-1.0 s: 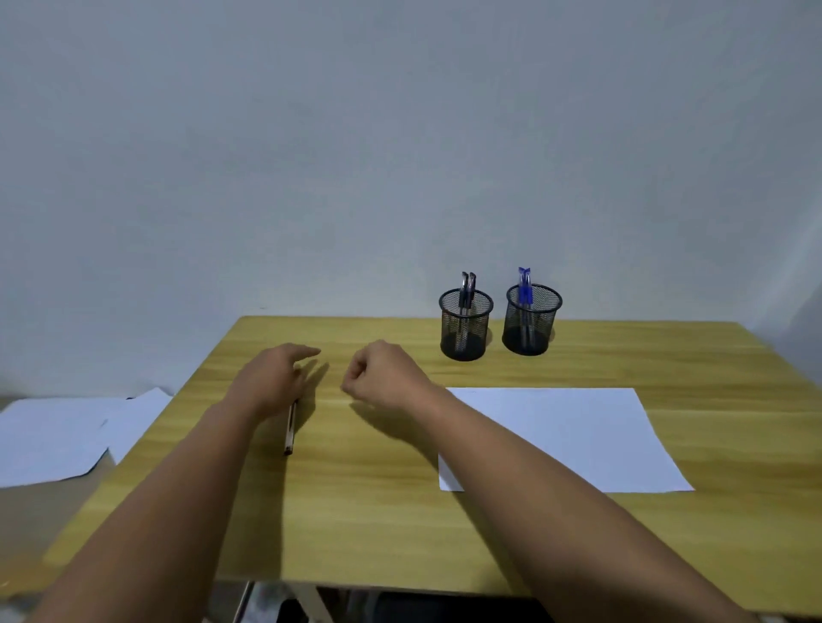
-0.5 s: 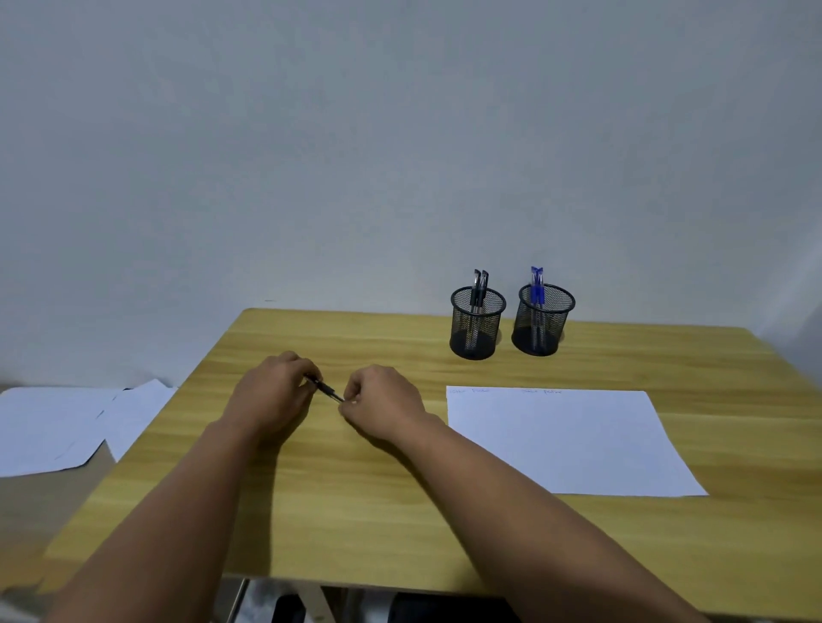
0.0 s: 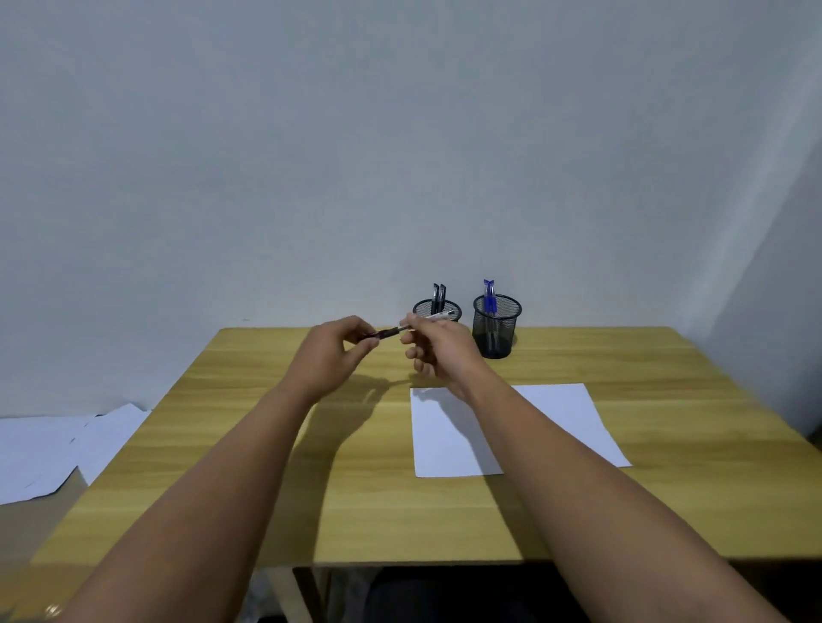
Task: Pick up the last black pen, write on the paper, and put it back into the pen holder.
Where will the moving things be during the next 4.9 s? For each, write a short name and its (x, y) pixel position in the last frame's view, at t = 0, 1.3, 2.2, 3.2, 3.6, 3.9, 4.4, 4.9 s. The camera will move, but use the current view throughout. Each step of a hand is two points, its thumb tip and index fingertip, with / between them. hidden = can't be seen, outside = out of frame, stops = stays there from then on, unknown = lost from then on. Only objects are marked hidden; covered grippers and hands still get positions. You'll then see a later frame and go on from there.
black pen: (414, 324) (550, 334) (564, 372) stops
black pen cap: (378, 335) (376, 382) hidden (388, 377) stops
left hand: (375, 342)/(375, 341) (369, 386)/(367, 385) (432, 419)/(422, 388) stops
right hand: (406, 318)/(401, 329) (524, 329)/(519, 341) (529, 361)/(536, 385) (524, 377)/(537, 396) (524, 374)/(536, 394) (533, 374)/(542, 394) stops

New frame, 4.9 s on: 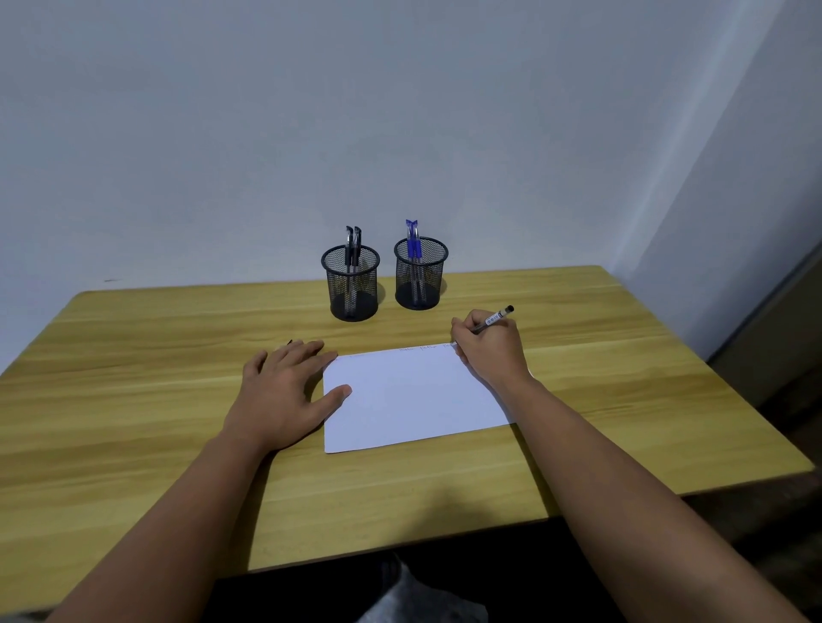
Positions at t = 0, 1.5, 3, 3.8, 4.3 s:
black pen: (483, 326) (501, 313) (379, 334) (391, 305) (374, 206)
black pen cap: (290, 342) (290, 342) (322, 334) (366, 285) (372, 160)
left hand: (343, 388)/(334, 353) (343, 387)/(334, 351) (320, 340)/(330, 332) (355, 273)/(362, 269) (363, 285)/(312, 245)
right hand: (457, 324)/(471, 347) (468, 305)/(478, 326) (390, 337)/(389, 333) (392, 314)/(391, 311) (368, 212)/(376, 211)

